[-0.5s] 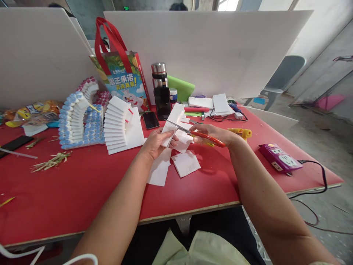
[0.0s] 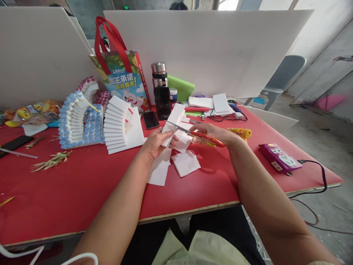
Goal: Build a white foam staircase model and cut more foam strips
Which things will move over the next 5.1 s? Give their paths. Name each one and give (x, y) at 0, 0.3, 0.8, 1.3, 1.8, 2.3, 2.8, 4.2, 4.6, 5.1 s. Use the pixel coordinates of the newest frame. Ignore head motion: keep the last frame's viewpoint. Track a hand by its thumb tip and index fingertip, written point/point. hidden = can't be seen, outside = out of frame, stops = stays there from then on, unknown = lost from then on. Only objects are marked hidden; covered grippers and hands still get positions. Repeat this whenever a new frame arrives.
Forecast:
red and yellow scissors: (197, 134) (198, 135) (198, 135) (198, 135) (198, 133) (205, 127) (204, 130) (211, 144) stops
white foam sheet: (172, 125) (172, 125) (172, 125) (172, 126) (169, 131) (161, 134) (165, 137) (165, 140) (170, 157) (170, 157)
white foam sheet: hidden hidden hidden hidden hidden hidden hidden (185, 133) (198, 100) (182, 119)
left hand: (175, 132)/(176, 132) (176, 132)/(175, 132) (175, 132)/(175, 132) (175, 132)/(175, 131) (176, 132)/(176, 131) (163, 126)/(160, 133) (172, 133)/(172, 131) (162, 121)/(160, 127) (174, 136)/(171, 131) (167, 117)/(173, 121)
right hand: (192, 142)/(191, 137) (192, 141)/(192, 137) (192, 142)/(192, 137) (192, 141)/(193, 138) (192, 140)/(194, 137) (203, 130)/(207, 129) (204, 134)/(206, 131) (187, 123)/(190, 132) (211, 106)/(207, 107) (199, 109)/(188, 112)

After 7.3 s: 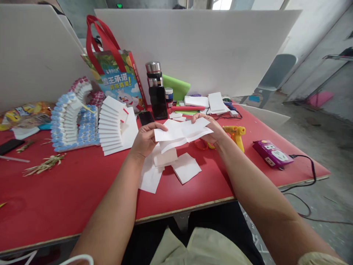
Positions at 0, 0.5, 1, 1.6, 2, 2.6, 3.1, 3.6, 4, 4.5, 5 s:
white foam sheet: (182, 133) (182, 135) (179, 133) (177, 128) (178, 128) (182, 131) (178, 141) (178, 144) (176, 137) (169, 127) (168, 127)
left hand: (161, 133)/(165, 130) (160, 129)/(167, 134) (168, 132)/(166, 129) (167, 127)/(164, 126) (168, 129)/(167, 129) (165, 137)/(170, 134) (162, 122)/(175, 137) (181, 150)/(181, 152) (182, 144)/(181, 144) (174, 135)/(173, 137) (172, 133)/(172, 135)
right hand: (194, 123)/(195, 122) (199, 117)/(196, 123) (191, 127)/(190, 121) (189, 126)/(188, 122) (191, 128)/(189, 124) (199, 130)/(200, 126) (197, 134)/(194, 134) (194, 133)/(192, 134) (181, 126)/(184, 125) (191, 122)/(193, 121) (192, 121)/(196, 128)

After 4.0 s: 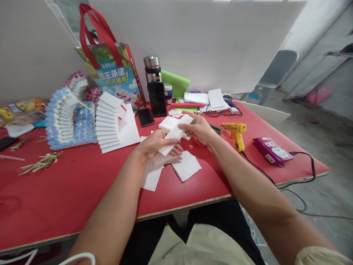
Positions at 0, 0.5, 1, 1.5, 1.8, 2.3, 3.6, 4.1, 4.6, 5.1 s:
red and yellow scissors: (206, 139) (206, 139) (206, 139) (202, 129) (203, 123) (197, 128) (193, 131) (193, 130) (195, 126) (203, 128)
white foam sheet: (176, 135) (168, 124) (167, 124) (169, 123) (164, 120) (157, 115) (167, 122) (166, 127) (163, 133) (164, 132)
left hand: (182, 141)/(181, 141) (173, 132)/(173, 134) (171, 130)/(171, 132) (173, 130)/(172, 132) (169, 126)/(169, 128) (161, 119)/(162, 122) (171, 127)/(174, 129) (170, 126)/(173, 128) (170, 126)/(171, 128) (168, 131)/(164, 117)
right hand: (181, 123)/(183, 122) (191, 118)/(193, 118) (191, 118)/(196, 125) (201, 136)/(202, 128) (201, 129)/(202, 126) (193, 135)/(191, 130) (187, 136)/(188, 136) (187, 136)/(191, 137) (186, 130)/(195, 133) (203, 129)/(206, 127)

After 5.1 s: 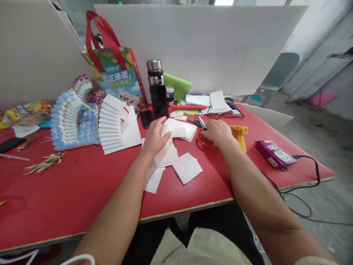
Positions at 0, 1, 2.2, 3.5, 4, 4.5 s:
red and yellow scissors: (205, 130) (207, 140) stops
white foam sheet: (166, 134) (174, 164) stops
white foam sheet: hidden (177, 128) (175, 127) (156, 120) (171, 130) (173, 130)
left hand: (170, 133)/(166, 119) (152, 129)/(160, 126) (170, 134)/(172, 135) (170, 123)/(170, 121) (165, 123)/(173, 121) (167, 127)/(167, 126)
right hand: (204, 131)/(208, 130) (184, 126)/(183, 131) (183, 133)/(184, 133) (170, 135)/(168, 136) (186, 121)/(181, 121) (186, 125)/(183, 123)

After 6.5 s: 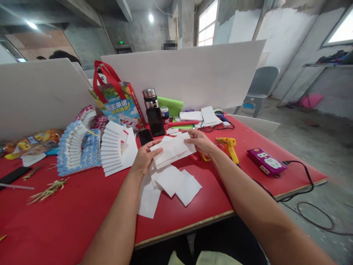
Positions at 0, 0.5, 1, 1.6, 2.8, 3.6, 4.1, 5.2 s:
red and yellow scissors: (202, 153) (202, 153) (202, 153) (202, 153) (202, 153) (202, 153) (202, 153) (198, 146)
white foam sheet: (173, 149) (171, 146) (173, 146) (172, 144) (174, 144) (174, 155) (174, 155) (171, 143)
left hand: (163, 149)/(161, 141) (157, 142)/(157, 140) (160, 147)/(162, 147) (165, 148)/(162, 144) (163, 149)/(164, 148) (160, 144)/(170, 153) (174, 159)/(172, 163) (170, 158)/(170, 154)
right hand: (186, 142)/(184, 134) (182, 141)/(181, 139) (183, 144)/(181, 141) (184, 144)/(182, 140) (187, 142)/(185, 138) (191, 145)/(188, 146) (187, 137)/(185, 137) (193, 144)/(198, 140)

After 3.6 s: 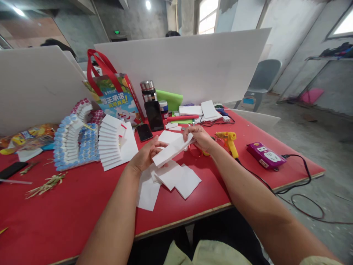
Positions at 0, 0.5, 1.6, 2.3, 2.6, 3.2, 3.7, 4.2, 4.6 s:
red and yellow scissors: (200, 148) (200, 148) (197, 141) (194, 131) (190, 139) (185, 143) stops
white foam sheet: (173, 149) (173, 149) (169, 137) (156, 129) (153, 129) (162, 133) stops
left hand: (159, 138)/(169, 147) (173, 153)/(171, 157) (169, 152)/(169, 148) (160, 137)/(159, 139) (157, 135)/(156, 139) (165, 138)/(166, 141) stops
right hand: (190, 139)/(187, 140) (186, 131)/(184, 131) (192, 138)/(197, 134) (188, 134)/(190, 134) (184, 145)/(184, 142) (178, 151)/(180, 146) stops

